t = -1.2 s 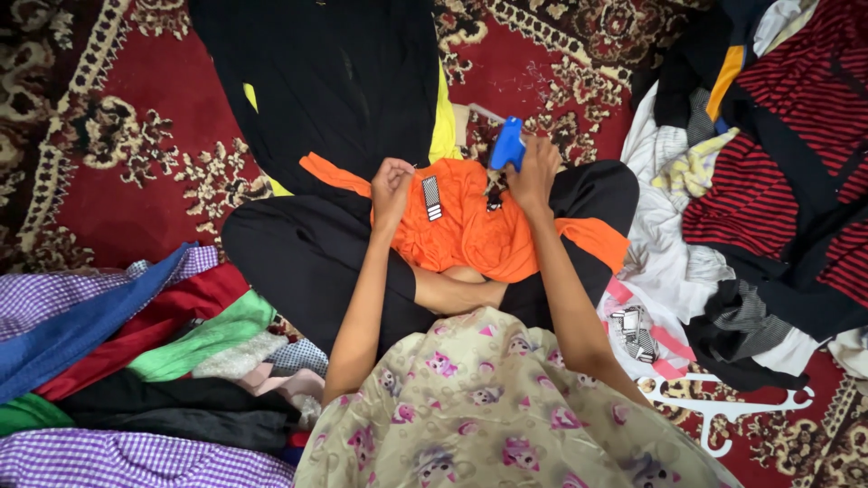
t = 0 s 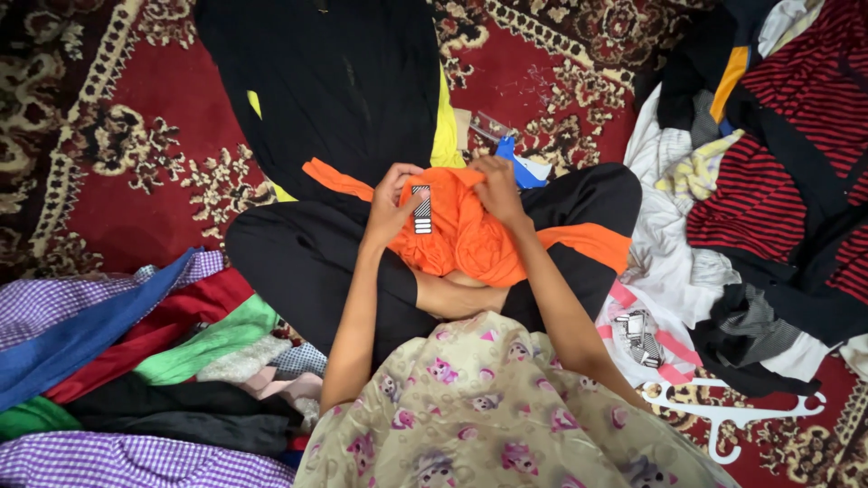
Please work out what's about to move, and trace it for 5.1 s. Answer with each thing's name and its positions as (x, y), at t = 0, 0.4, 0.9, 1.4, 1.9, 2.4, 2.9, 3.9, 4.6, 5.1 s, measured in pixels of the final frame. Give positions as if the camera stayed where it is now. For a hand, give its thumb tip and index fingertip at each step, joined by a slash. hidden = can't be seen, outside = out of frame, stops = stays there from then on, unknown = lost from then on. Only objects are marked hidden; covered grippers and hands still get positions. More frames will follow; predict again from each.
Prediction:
orange cardigan with tag: (457, 228) (457, 216) (424, 199) (396, 196) (315, 152) (307, 80) (301, 24) (310, 42) (316, 61) (315, 58)
left hand: (426, 193)/(420, 169) (393, 206)/(387, 205) (330, 163)/(351, 157) (300, 210)/(301, 197) (163, 110)/(191, 125) (166, 14)/(157, 5) outside (331, 123)/(297, 103) (334, 155)/(314, 153) (321, 135)/(318, 129)
right hand: (480, 185)/(467, 171) (505, 148)/(493, 140) (490, 140)/(487, 140) (474, 115)/(475, 116) (416, 64)/(418, 66) outside outside (339, 80)/(336, 39) (343, 185)/(348, 172) (354, 135)/(356, 137)

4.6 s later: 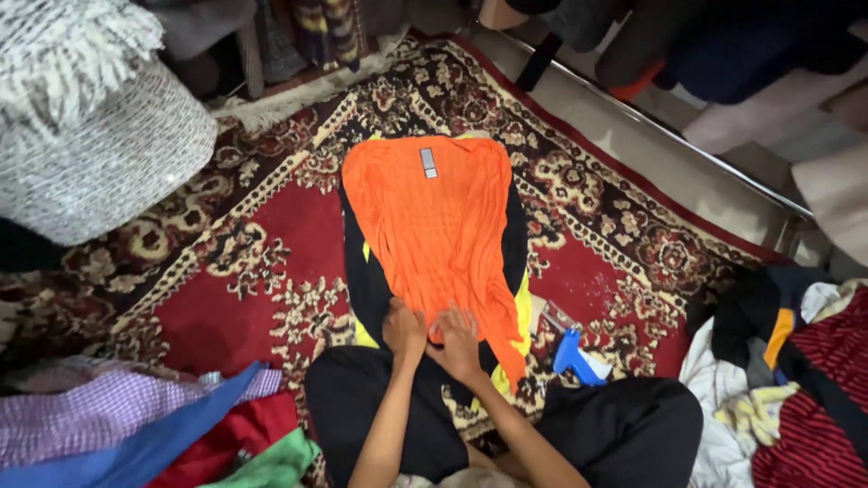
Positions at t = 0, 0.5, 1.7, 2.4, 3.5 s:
left hand: (418, 312)/(400, 305) (417, 296)/(417, 290) (407, 293)/(403, 292) (397, 303)/(355, 303) (391, 320)/(394, 320)
right hand: (425, 345)/(434, 335) (444, 301)/(444, 303) (426, 318)/(426, 305) (466, 323)/(467, 314) (494, 326)/(492, 318)

